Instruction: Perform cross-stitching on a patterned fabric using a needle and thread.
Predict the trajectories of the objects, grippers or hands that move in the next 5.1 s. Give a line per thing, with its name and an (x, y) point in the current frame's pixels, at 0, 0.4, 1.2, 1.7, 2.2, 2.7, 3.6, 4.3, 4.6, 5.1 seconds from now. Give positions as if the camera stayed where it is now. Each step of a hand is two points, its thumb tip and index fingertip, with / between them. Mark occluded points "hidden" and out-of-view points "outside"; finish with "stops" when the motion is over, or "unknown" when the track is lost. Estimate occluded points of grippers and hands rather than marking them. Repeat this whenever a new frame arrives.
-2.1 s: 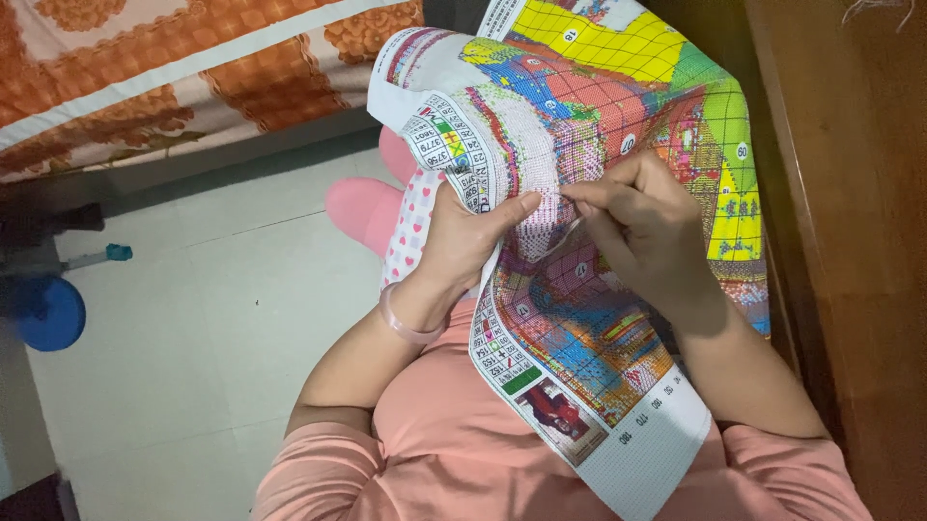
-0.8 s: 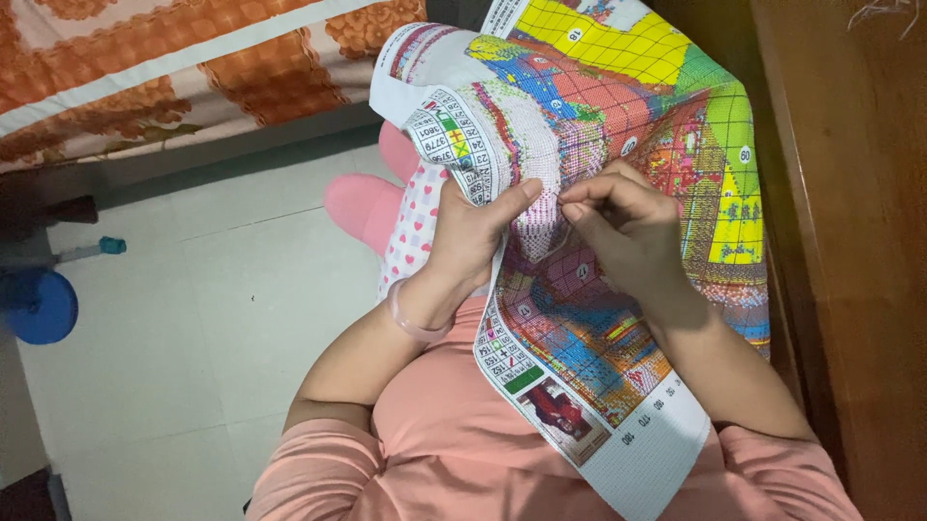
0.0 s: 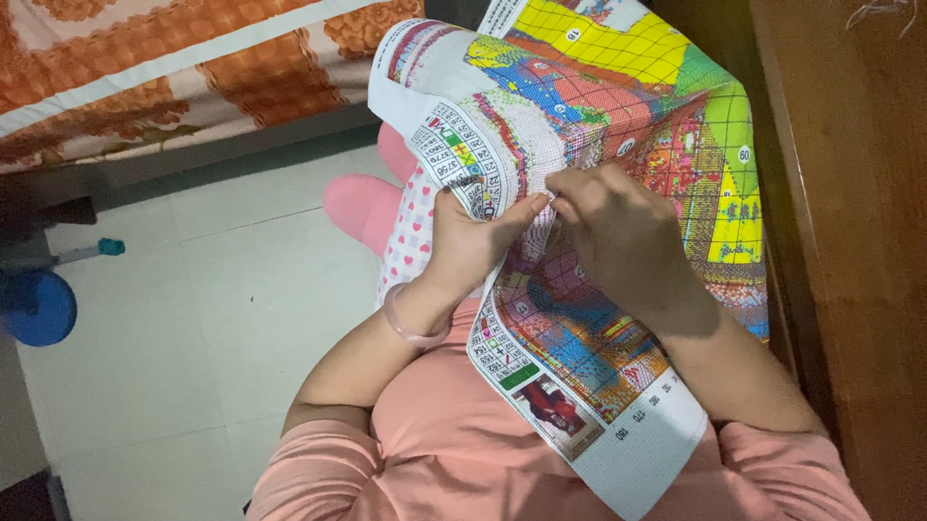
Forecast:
needle with pale pink thread: (552, 197) (564, 148) (566, 197) (554, 188) (556, 188) (556, 188) (527, 201) (751, 118) (565, 208) (552, 191)
left hand: (548, 190)/(535, 176) (536, 193)/(521, 153) (536, 189)/(517, 146) (536, 189)/(514, 143) (537, 186)/(516, 140) (535, 186)/(513, 140) (540, 185)/(524, 159) (536, 190)/(515, 140) (534, 193)/(509, 142) (533, 194)/(505, 142)
right hand: (555, 193)/(555, 177) (592, 136)/(595, 133) (583, 194)/(578, 191) (577, 196)/(563, 183) (571, 184)/(567, 182) (580, 182)/(563, 178) (530, 187)/(532, 187) (836, 106)/(831, 116) (583, 203)/(571, 202) (575, 201)/(562, 188)

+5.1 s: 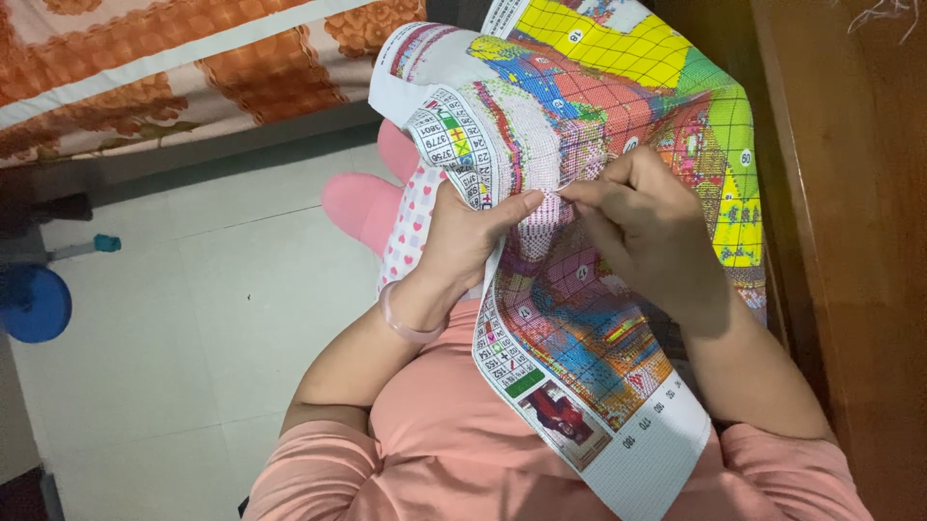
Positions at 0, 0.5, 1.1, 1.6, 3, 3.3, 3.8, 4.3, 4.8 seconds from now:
left hand: (538, 194)/(510, 141) (542, 193)/(514, 139) (554, 188)/(534, 159) (559, 190)/(541, 160) (540, 194)/(520, 142) (541, 192)/(522, 141) (540, 187)/(524, 141) (546, 177)/(527, 149) (546, 175)/(529, 148)
right hand: (581, 201)/(569, 188) (576, 189)/(572, 182) (584, 181)/(565, 184) (563, 195)/(558, 183) (587, 194)/(574, 183) (585, 194)/(571, 193) (579, 184)/(569, 176) stops

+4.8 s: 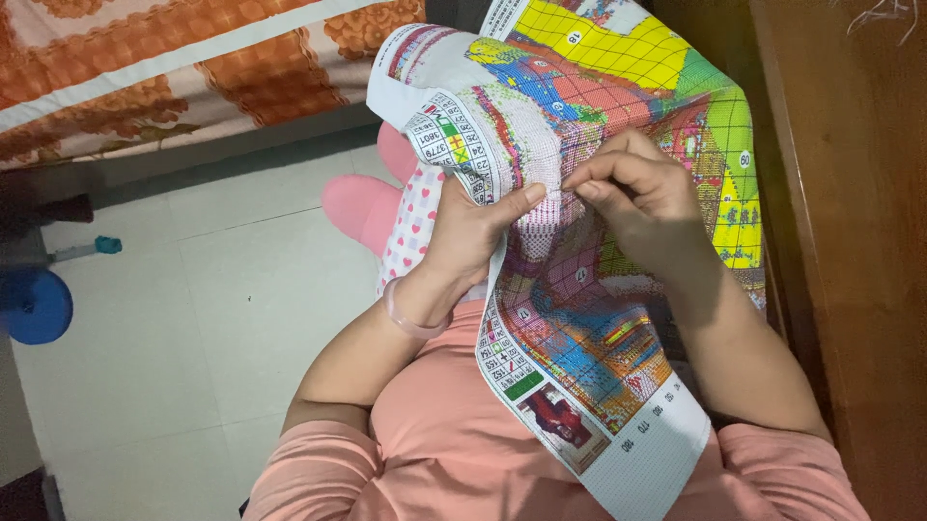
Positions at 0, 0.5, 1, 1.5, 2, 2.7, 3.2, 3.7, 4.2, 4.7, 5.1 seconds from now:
needle with pale pink thread: (561, 190) (560, 188) (537, 200) (751, 145) (563, 193) (550, 185) (548, 186) (547, 184) (552, 182) stops
left hand: (547, 174)/(529, 147) (549, 174)/(531, 143) (548, 178)/(531, 157) (537, 185)/(516, 138) (531, 184)/(507, 134) (531, 186)/(507, 130) (530, 185)/(506, 134) (530, 189)/(511, 146) (541, 201)/(512, 144) (542, 206)/(510, 138) (543, 205)/(508, 137)
right hand: (580, 179)/(568, 180) (579, 179)/(567, 180) (547, 184)/(545, 191) (797, 144)/(797, 139) (581, 196)/(573, 191) (575, 193)/(562, 182) (576, 195)/(558, 190) (576, 178)/(582, 189) (576, 175)/(586, 173) (556, 171)/(554, 191) (559, 170)/(557, 188)

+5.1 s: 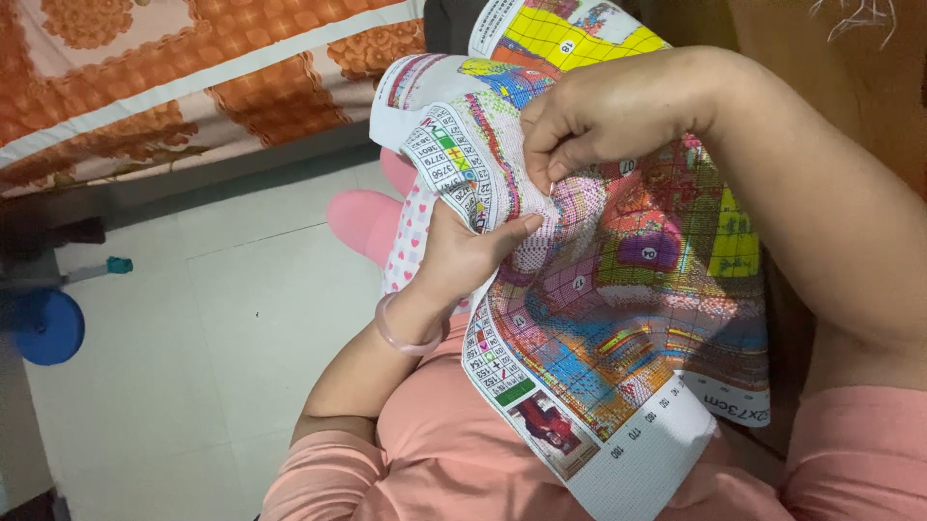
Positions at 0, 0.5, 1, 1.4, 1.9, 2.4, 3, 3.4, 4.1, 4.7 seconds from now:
needle with pale pink thread: (552, 190) (552, 185) (554, 186) (551, 188) (544, 190) (544, 241) (667, 249) (736, 186) (551, 199) (551, 201)
left hand: (537, 213)/(502, 149) (535, 206)/(505, 150) (538, 210)/(512, 157) (536, 207)/(516, 161) (526, 199)/(511, 159) (525, 184)/(507, 164) (516, 188)/(501, 151) (522, 190)/(508, 151) (541, 198)/(519, 169) (540, 199)/(517, 170)
right hand: (552, 179)/(551, 196) (557, 176)/(552, 191) (555, 177)/(552, 195) (551, 181)/(545, 196) (549, 194)/(542, 185) (546, 240)/(537, 239) (710, 253)/(700, 255) (811, 173)/(826, 173) (577, 201)/(556, 196) (571, 197)/(558, 199)

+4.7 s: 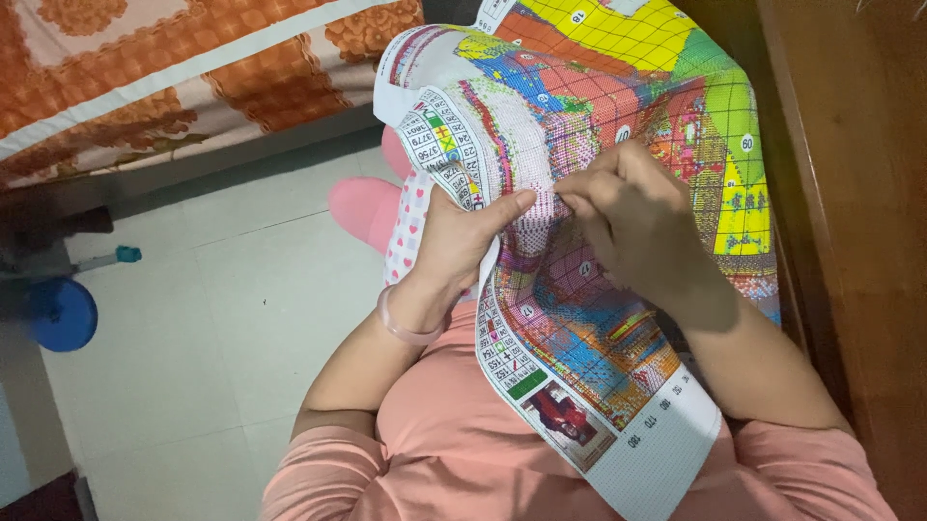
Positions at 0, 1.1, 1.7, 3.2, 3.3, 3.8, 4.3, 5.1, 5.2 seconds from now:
needle with pale pink thread: (552, 190) (546, 198) (618, 197) (547, 190) stops
left hand: (540, 187)/(515, 157) (544, 184)/(525, 154) (528, 189)/(500, 141) (537, 181)/(514, 156) (537, 182)/(515, 157) (533, 175)/(513, 162) (534, 177)/(514, 159) (539, 181)/(519, 158) (538, 186)/(517, 165)
right hand: (572, 186)/(559, 188) (550, 187)/(549, 183) (656, 190)/(657, 201) (572, 194)/(551, 188) (572, 193)/(549, 188) (567, 185)/(552, 186) (561, 192)/(552, 189) (554, 184)/(552, 183) (552, 188)/(550, 178)

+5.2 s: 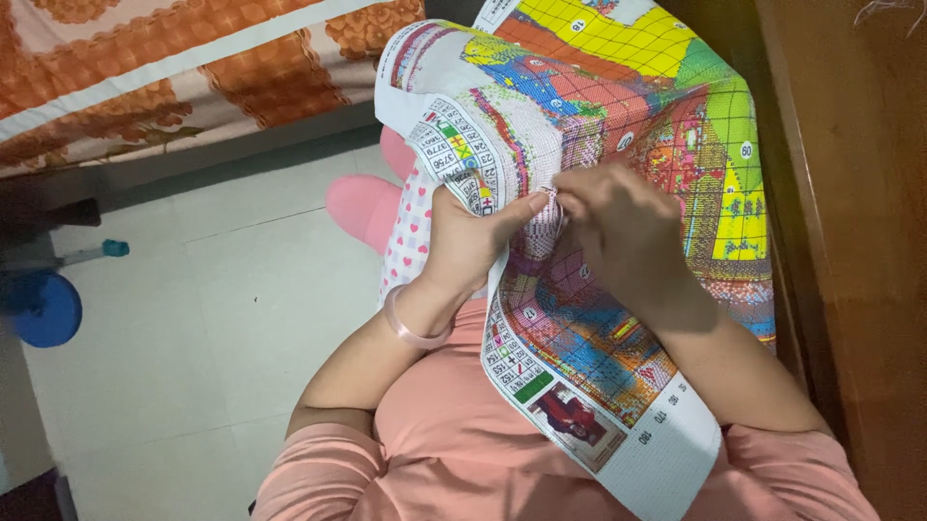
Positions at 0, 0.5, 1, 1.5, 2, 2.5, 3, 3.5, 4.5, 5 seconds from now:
needle with pale pink thread: (552, 190) (579, 170) (706, 122) (553, 191) (551, 194) (556, 195) (559, 197) (548, 197) (640, 303) (554, 195)
left hand: (549, 187)/(528, 167) (537, 194)/(514, 151) (534, 195)/(512, 150) (534, 195)/(512, 151) (536, 196)/(509, 148) (538, 195)/(512, 149) (542, 195)/(518, 155) (549, 188)/(530, 161) (531, 194)/(505, 144) (527, 196)/(509, 152)
right hand: (563, 190)/(561, 180) (603, 149)/(597, 153) (749, 116)/(760, 124) (587, 196)/(567, 190) (585, 200)/(564, 190) (578, 187)/(563, 185) (579, 185)/(563, 189) (559, 190)/(553, 187) (705, 325)/(675, 322) (580, 199)/(565, 190)

